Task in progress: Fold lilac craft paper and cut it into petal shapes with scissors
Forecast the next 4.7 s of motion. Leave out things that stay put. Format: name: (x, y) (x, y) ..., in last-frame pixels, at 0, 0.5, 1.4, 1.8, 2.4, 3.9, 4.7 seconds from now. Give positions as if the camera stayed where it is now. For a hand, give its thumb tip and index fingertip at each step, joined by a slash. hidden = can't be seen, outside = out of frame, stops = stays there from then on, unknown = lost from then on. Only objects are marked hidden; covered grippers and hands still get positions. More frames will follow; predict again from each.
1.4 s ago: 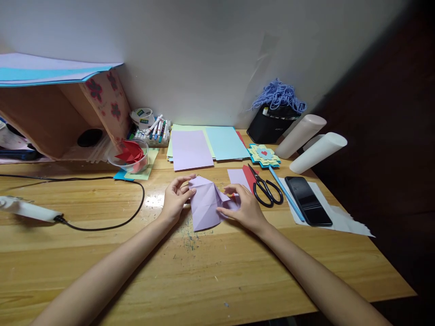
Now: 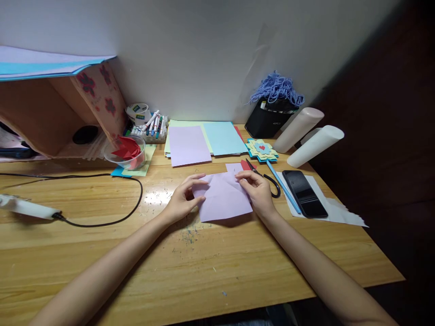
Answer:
creased lilac paper square: (223, 197) (220, 193) (218, 196) (215, 191) (216, 192) (214, 193) (210, 195)
left hand: (206, 197)/(208, 186) (204, 194)/(204, 179) (206, 200)/(204, 177) (202, 191)/(200, 175) (199, 182)/(198, 187) (204, 202)/(206, 182) (203, 193)/(190, 197)
right hand: (238, 180)/(238, 179) (234, 185)/(233, 180) (234, 190)/(233, 182) (237, 184)/(233, 182) (235, 184)/(236, 185) (226, 190)/(229, 194) (232, 198)/(225, 201)

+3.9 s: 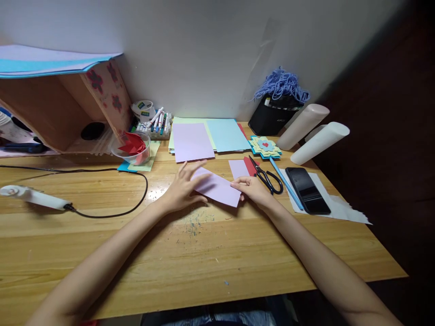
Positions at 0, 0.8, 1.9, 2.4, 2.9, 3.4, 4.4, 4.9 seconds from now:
creased lilac paper square: (217, 187) (213, 189) (209, 189) (211, 187) (207, 196) (207, 196) (220, 201) (223, 209)
left hand: (207, 196)/(210, 176) (207, 187)/(194, 191) (198, 181)/(201, 188) (200, 181)/(202, 188) (204, 193)/(206, 186) (207, 211)/(212, 206) (219, 208)/(222, 200) (221, 202)/(215, 212)
right hand: (230, 185)/(232, 189) (235, 192)/(228, 195) (239, 188)/(233, 191) (239, 189)/(233, 191) (230, 201)/(222, 204) (223, 195)/(226, 201) (222, 199)/(222, 196) (222, 196)/(226, 193)

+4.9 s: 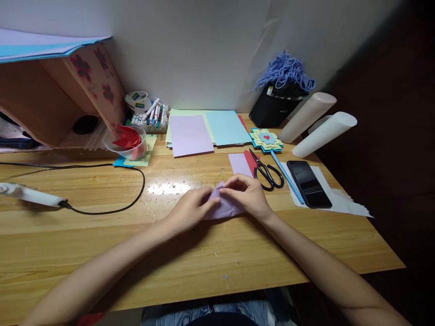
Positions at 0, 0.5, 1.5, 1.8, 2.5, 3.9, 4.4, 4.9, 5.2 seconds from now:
creased lilac paper square: (222, 205) (222, 208) (220, 202) (217, 196) (212, 181) (214, 182) (212, 182) (212, 191) (212, 190)
left hand: (219, 198)/(213, 207) (218, 196)/(210, 208) (210, 189)/(205, 200) (203, 183)/(200, 191) (196, 177)/(195, 184) (198, 181)/(197, 189) (197, 179)/(194, 189) (208, 179)/(202, 185) (208, 179)/(199, 187)
right hand: (220, 191)/(224, 188) (221, 192)/(222, 186) (223, 192)/(230, 194) (228, 188)/(233, 189) (214, 188)/(214, 191) (231, 172)/(226, 175) (244, 167)/(236, 171) (229, 176)/(229, 174) (229, 177)/(229, 174)

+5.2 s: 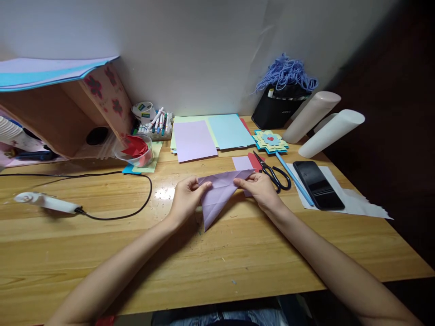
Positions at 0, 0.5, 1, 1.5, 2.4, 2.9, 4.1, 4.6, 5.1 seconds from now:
creased lilac paper square: (217, 194) (217, 193) (220, 194) (230, 206) (223, 195) (215, 185) (222, 204) (222, 205) (220, 201)
left hand: (212, 183)/(204, 191) (210, 182)/(204, 191) (211, 184)/(203, 192) (222, 193)/(212, 203) (214, 192)/(210, 197) (224, 160)/(212, 167) (230, 181)/(229, 185) (231, 181)/(229, 186) (227, 179)/(227, 185)
right hand: (233, 181)/(233, 178) (236, 176)/(235, 177) (246, 168)/(245, 174) (253, 167)/(254, 180) (225, 189)/(229, 198) (225, 190)/(232, 201) (241, 179)/(238, 177) (248, 173)/(249, 176) (241, 179)/(240, 177)

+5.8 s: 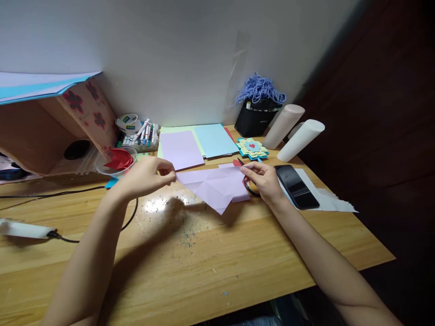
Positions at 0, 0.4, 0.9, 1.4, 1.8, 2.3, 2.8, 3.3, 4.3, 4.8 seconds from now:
creased lilac paper square: (217, 187) (220, 185) (219, 178) (203, 183) (200, 194) (206, 184) (212, 177) (210, 185) (215, 191) (215, 189)
left hand: (172, 176)/(169, 184) (204, 192)/(213, 179) (212, 185)/(202, 189) (187, 176)/(181, 170) (196, 183)/(191, 182) (194, 182)/(193, 181) (204, 174)/(206, 167) (208, 179)/(205, 172) (210, 177)/(200, 189) (209, 179)/(202, 191)
right hand: (242, 169)/(242, 170) (239, 170)/(239, 170) (221, 186)/(217, 179) (231, 181)/(227, 169) (238, 188)/(221, 186) (232, 185)/(233, 188) (231, 180)/(237, 183) (227, 184)/(233, 184) (231, 181)/(225, 174) (220, 192)/(216, 187)

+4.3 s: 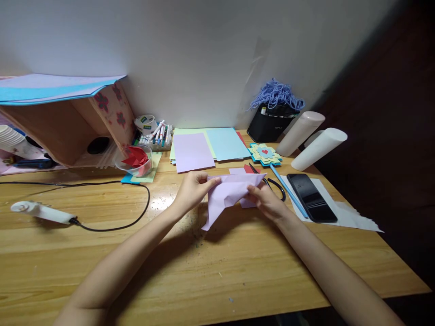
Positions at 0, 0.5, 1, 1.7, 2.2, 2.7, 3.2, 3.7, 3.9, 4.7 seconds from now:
creased lilac paper square: (226, 194) (227, 192) (226, 190) (225, 198) (225, 198) (224, 198) (221, 199) (218, 202) (217, 200) (216, 198)
left hand: (222, 179)/(211, 190) (221, 182)/(213, 193) (219, 178)/(212, 189) (220, 184)/(211, 194) (219, 184)/(212, 193) (219, 183)/(210, 193) (219, 185)/(207, 194) (215, 187)/(201, 194) (214, 185)/(200, 192) (213, 182)/(203, 191)
right hand: (243, 186)/(236, 177) (231, 195)/(227, 190) (231, 192)/(224, 194) (247, 177)/(246, 177) (251, 173)/(249, 177) (253, 173)/(250, 177) (250, 174)/(247, 185) (252, 194)/(248, 186) (252, 197)/(249, 187) (255, 173)/(246, 172)

